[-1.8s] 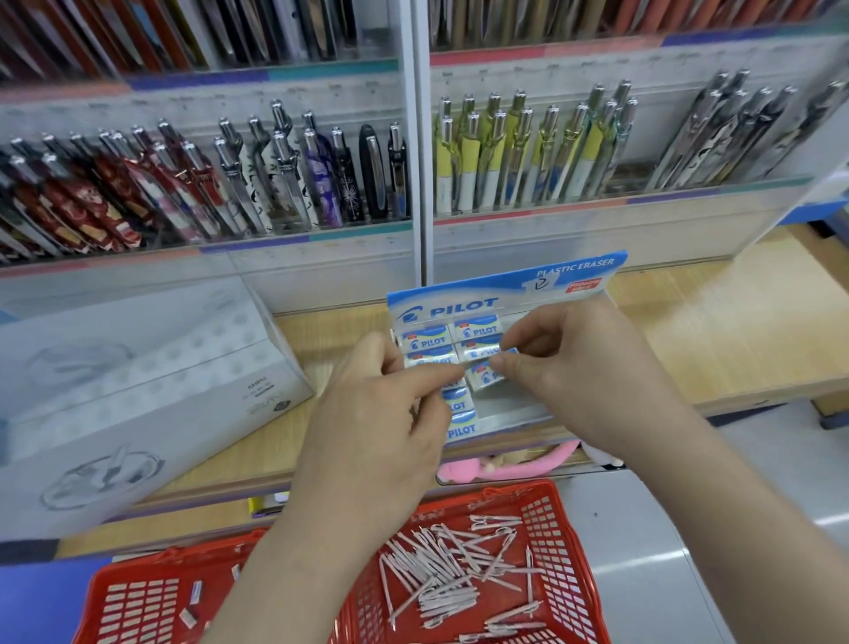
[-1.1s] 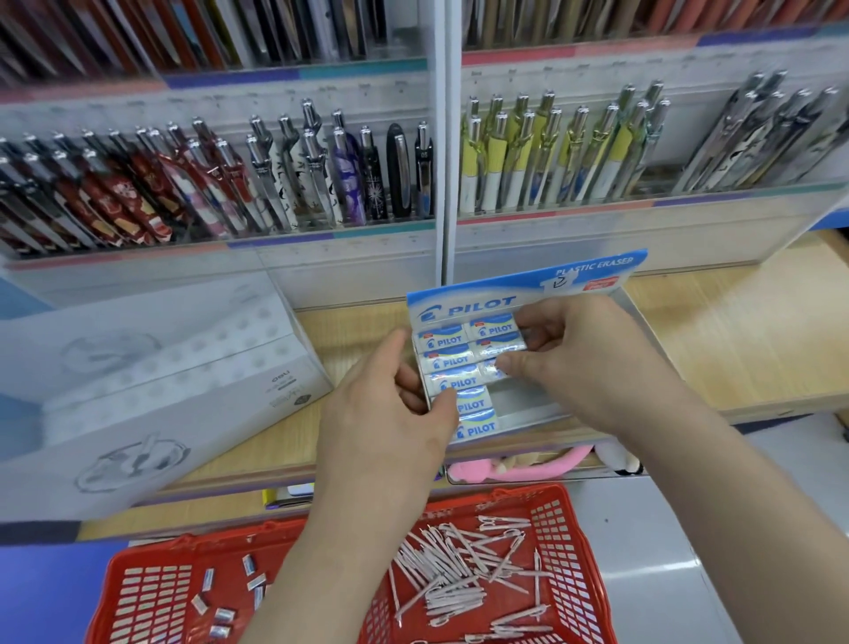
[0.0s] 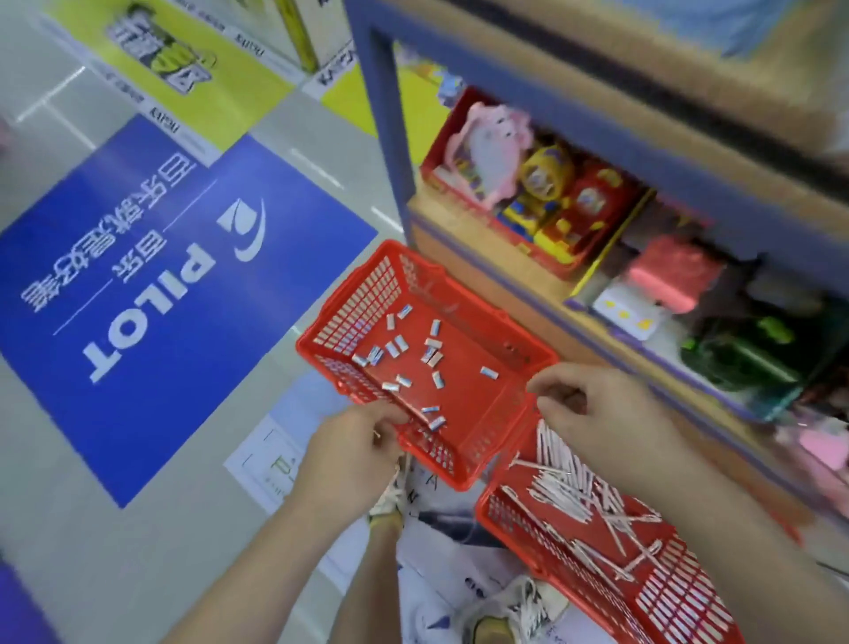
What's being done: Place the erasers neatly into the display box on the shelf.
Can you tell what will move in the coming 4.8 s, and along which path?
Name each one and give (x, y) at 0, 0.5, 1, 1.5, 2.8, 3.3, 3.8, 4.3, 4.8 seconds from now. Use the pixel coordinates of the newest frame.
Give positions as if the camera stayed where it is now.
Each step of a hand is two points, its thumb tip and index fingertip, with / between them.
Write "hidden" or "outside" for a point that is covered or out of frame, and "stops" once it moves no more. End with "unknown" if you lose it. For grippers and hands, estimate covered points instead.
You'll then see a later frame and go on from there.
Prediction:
left hand: (386, 428)/(419, 420) (383, 368)/(385, 364) (402, 352)/(410, 343) (425, 355)/(418, 350) unknown
right hand: (538, 404)/(521, 400) (440, 380)/(441, 366) (437, 374)/(445, 351) (428, 362)/(439, 352) unknown

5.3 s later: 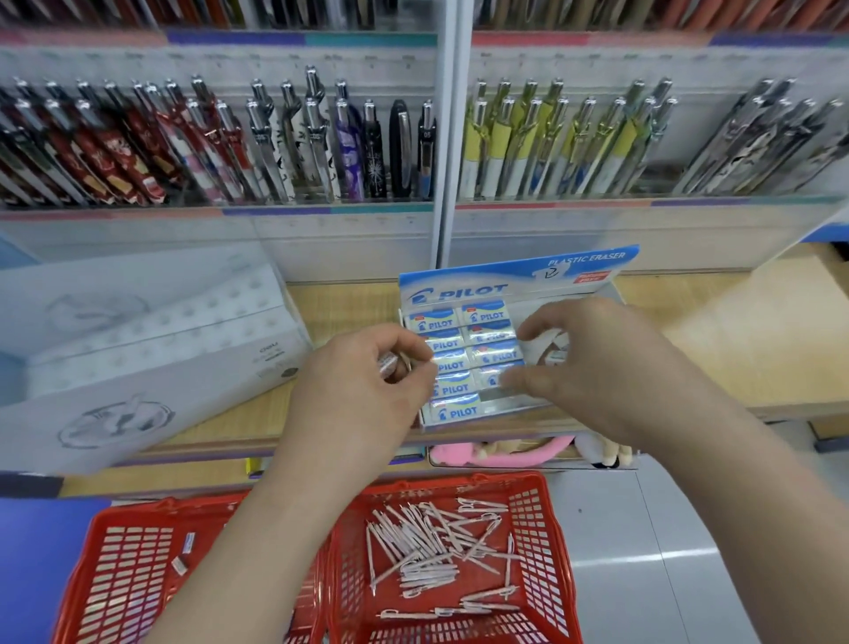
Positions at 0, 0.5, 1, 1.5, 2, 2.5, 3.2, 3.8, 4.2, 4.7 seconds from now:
white and blue Pilot eraser: hidden (596, 409) (580, 401) (544, 425) (522, 390) (507, 400) stops
white and blue Pilot eraser: hidden (580, 373) (617, 449) (633, 427) (584, 378) (553, 348) (574, 366) (549, 365) (568, 385) (570, 313)
white and blue Pilot eraser: (389, 364) (490, 398) (490, 451) (441, 451) hidden hidden (430, 403) (453, 405) (470, 407) (386, 353)
left hand: (431, 360)/(433, 358) (591, 378)/(581, 369) (615, 424)/(554, 416) (549, 457)/(534, 403) (450, 396)/(461, 382) (434, 384)/(453, 377) (498, 390)/(526, 369) (560, 375)/(551, 375) (567, 367)/(554, 382) (458, 324)/(457, 326)
right hand: (492, 365)/(511, 342) (625, 281)/(536, 331) (583, 372)/(536, 394) (541, 476)/(531, 424) (530, 393)/(513, 372) (520, 379)/(526, 372) (544, 362)/(521, 285) (528, 394)/(530, 342) (543, 406)/(524, 353) (577, 335)/(572, 303)

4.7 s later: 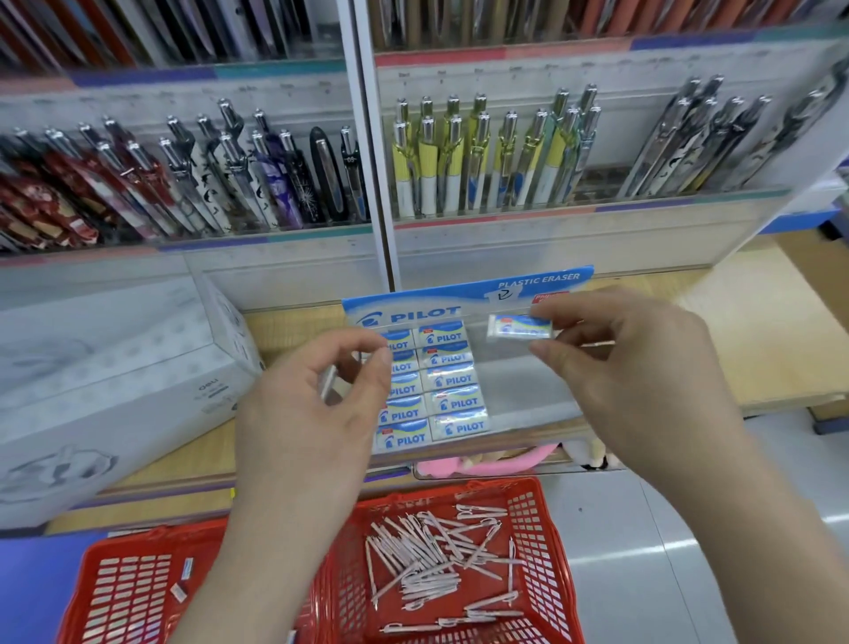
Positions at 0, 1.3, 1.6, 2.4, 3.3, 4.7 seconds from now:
white and blue Pilot eraser: (520, 327) (489, 325) stops
white and blue Pilot eraser: (328, 382) (423, 409) (478, 379) (507, 350) (494, 346) (494, 346)
left hand: (400, 347)/(399, 350) (470, 404)/(452, 266) (482, 427)/(474, 340) (377, 384)/(385, 356) (322, 409)/(322, 380) outside/(178, 635)
right hand: (529, 349)/(521, 316) (441, 400)/(440, 380) (515, 374)/(499, 341) (522, 361)/(513, 337) (523, 363)/(490, 324) (288, 574)/(280, 545)

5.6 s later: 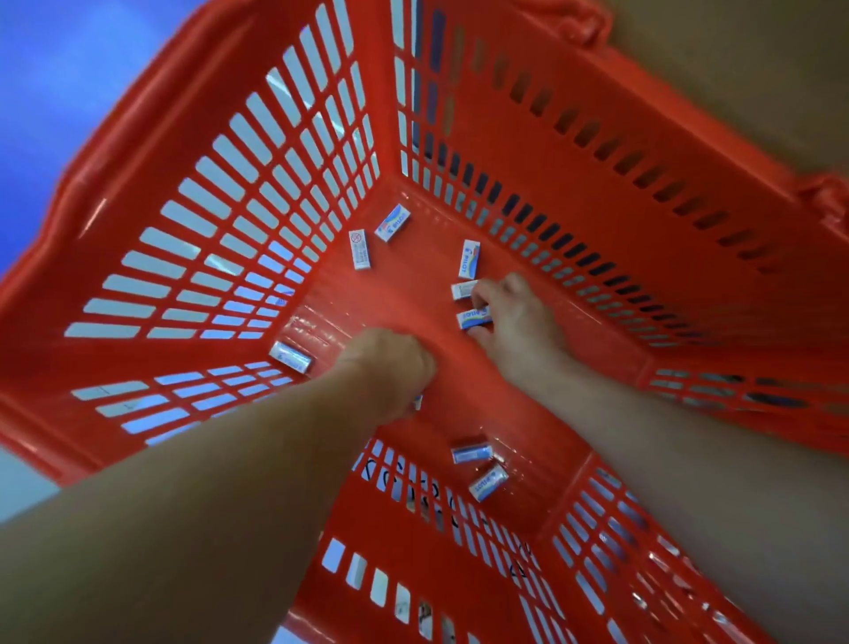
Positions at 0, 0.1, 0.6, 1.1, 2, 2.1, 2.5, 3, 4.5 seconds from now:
white and blue Pilot eraser: (474, 317) (479, 323) (605, 402) hidden hidden hidden hidden hidden hidden
white and blue Pilot eraser: (614, 390) (619, 396) (660, 453) hidden hidden hidden hidden hidden hidden
left hand: (418, 397)/(424, 359) (423, 398)/(426, 363) (615, 446)/(649, 443) unknown
right hand: (470, 328)/(474, 305) (471, 331)/(478, 318) (574, 374)/(553, 373) unknown

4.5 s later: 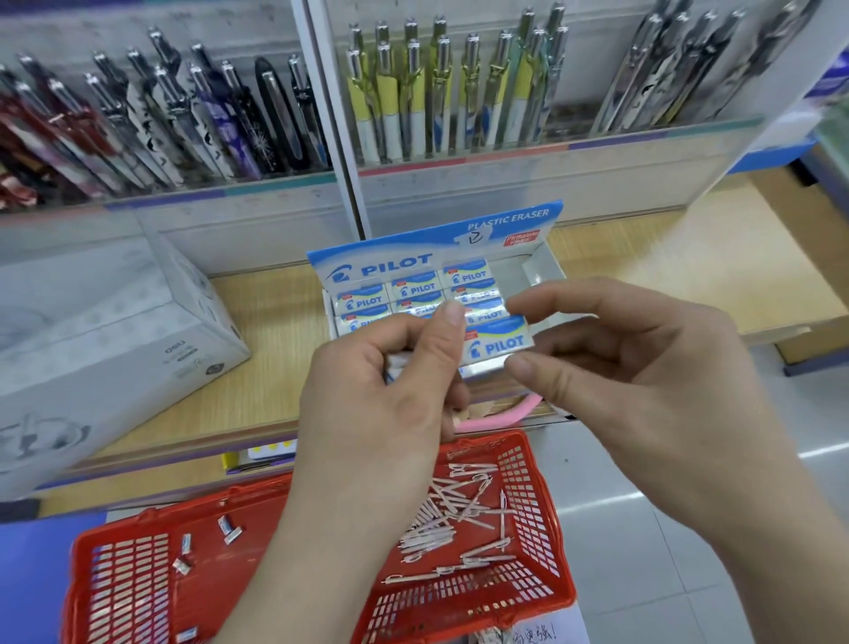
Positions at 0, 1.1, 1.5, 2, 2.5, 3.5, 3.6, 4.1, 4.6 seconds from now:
white and blue Pilot eraser: (496, 341) (470, 337) stops
white and blue Pilot eraser: hidden hidden (400, 371) (462, 356) (487, 353) (482, 359) stops
white and blue Pilot eraser: hidden (309, 365) (368, 399) (389, 399) (408, 390) hidden hidden (449, 338) (481, 308)
white and blue Pilot eraser: hidden (315, 347) (363, 372) (370, 390) (393, 372) hidden hidden (419, 351) (404, 334)
left hand: (466, 298)/(471, 367) (353, 357)/(347, 334) (438, 394)/(409, 274) (474, 382)/(463, 346) (516, 374)/(494, 337) (478, 344)/(460, 328) (470, 341)/(460, 328) (468, 366)/(463, 254) (468, 326)/(487, 283)
right hand: (511, 369)/(511, 312) (484, 339)/(490, 340) (411, 348)/(390, 336) (478, 326)/(484, 326) (522, 359)/(513, 335) (487, 342)/(489, 328) (482, 340)/(494, 327) (448, 313)/(437, 294) (505, 324)/(511, 310)

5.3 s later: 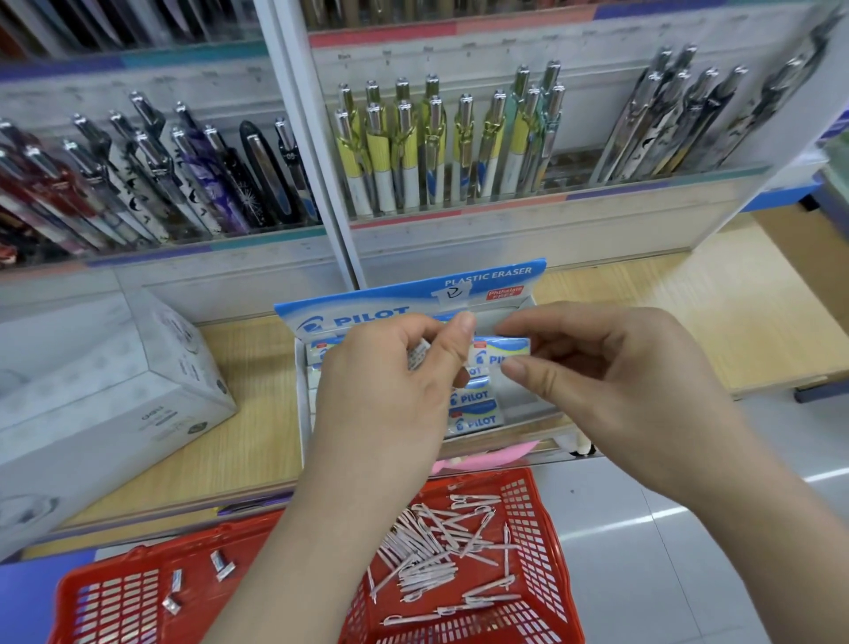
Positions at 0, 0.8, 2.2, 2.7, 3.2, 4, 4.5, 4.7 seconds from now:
white and blue Pilot eraser: (499, 355) (495, 315) (497, 315) (497, 315) (497, 315) (497, 315) hidden hidden
white and blue Pilot eraser: (419, 355) hidden (499, 382) (521, 339) (505, 337) (460, 386) hidden hidden
left hand: (478, 303)/(477, 367) (478, 362)/(451, 300) (477, 381)/(480, 367) (362, 380)/(370, 346) (330, 384)/(319, 346) (193, 544)/(220, 517) outside outside
right hand: (500, 368)/(493, 335) (518, 321)/(515, 314) (504, 403)/(481, 360) (527, 352)/(521, 322) (515, 346)/(511, 319) (392, 492)/(363, 481) outside outside

